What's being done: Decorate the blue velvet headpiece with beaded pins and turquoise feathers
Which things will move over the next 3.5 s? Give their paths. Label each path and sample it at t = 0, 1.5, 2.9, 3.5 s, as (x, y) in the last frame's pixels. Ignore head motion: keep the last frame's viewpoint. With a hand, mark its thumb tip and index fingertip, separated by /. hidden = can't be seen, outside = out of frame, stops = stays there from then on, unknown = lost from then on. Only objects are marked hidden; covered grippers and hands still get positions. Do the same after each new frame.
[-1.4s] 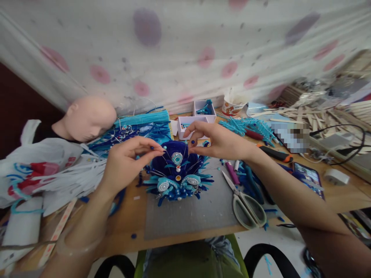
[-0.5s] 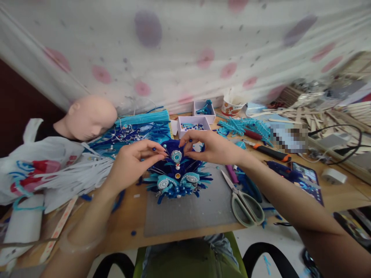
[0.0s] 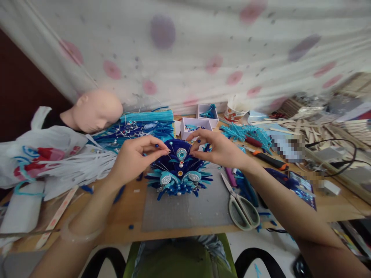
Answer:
beaded pin: (170, 154) (168, 164) (168, 161) (170, 159)
left hand: (169, 152)/(166, 151) (169, 161)/(164, 150) (170, 159)/(161, 141) (172, 157)/(164, 139)
right hand: (193, 155)/(187, 143) (193, 156)/(190, 144) (192, 156)/(199, 151) (193, 155)/(199, 152)

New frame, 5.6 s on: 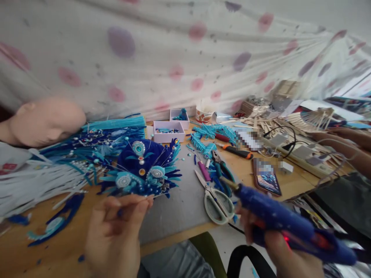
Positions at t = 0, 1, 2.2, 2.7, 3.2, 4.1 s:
blue hot glue gun: (287, 224) (241, 219) (243, 208) (245, 207) (240, 208) (233, 209)
beaded pin: (153, 198) (161, 196) (158, 198) (158, 199) (159, 197) (167, 196)
left hand: (138, 199)/(119, 205) (157, 201)/(130, 212) (145, 200)/(122, 209) (145, 202)/(121, 210) (148, 196)/(126, 193) (159, 193)/(142, 183)
right hand: (271, 222)/(248, 218) (228, 236)/(228, 225) (250, 208)/(227, 222) (260, 205)/(232, 222) (253, 206)/(230, 226) (247, 208)/(224, 227)

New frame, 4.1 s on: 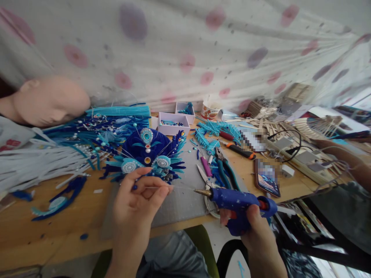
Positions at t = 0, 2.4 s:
blue hot glue gun: (239, 204) (264, 178)
beaded pin: (174, 186) (106, 132)
left hand: (165, 182)/(150, 171) (102, 123)/(77, 106)
right hand: (252, 204)/(224, 220) (253, 176)/(251, 183)

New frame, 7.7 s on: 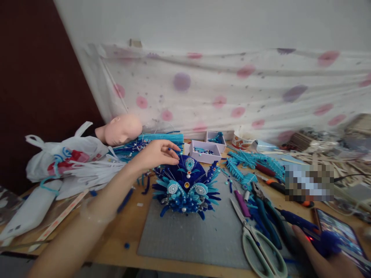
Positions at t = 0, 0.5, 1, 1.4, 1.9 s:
beaded pin: (177, 164) (179, 168) (179, 169) (180, 170) (179, 173)
left hand: (180, 163)/(180, 152) (177, 169)/(179, 169) (180, 172)/(176, 172) stops
right hand: (293, 225)/(306, 251) (292, 224)/(298, 243) (290, 224)/(302, 249) (290, 225)/(296, 247) (291, 225)/(306, 249)

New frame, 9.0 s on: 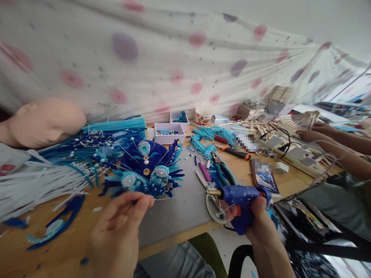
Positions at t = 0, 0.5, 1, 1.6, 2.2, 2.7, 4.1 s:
blue hot glue gun: (241, 201) (241, 201) (240, 201) (235, 201) (228, 204) (227, 204) (229, 200)
beaded pin: (159, 199) (157, 200) (157, 200) (158, 198) (172, 200) (171, 201) (166, 202)
left hand: (148, 197)/(137, 195) (147, 200)/(134, 197) (144, 198)/(135, 196) (144, 191)/(136, 193) (166, 199)/(149, 194) (166, 197)/(155, 188) (157, 198)/(146, 191)
right hand: (262, 199)/(234, 215) (257, 196)/(232, 213) (257, 198)/(232, 216) (242, 200)/(229, 216) (236, 202)/(221, 221) (232, 201)/(221, 224) (233, 197)/(227, 222)

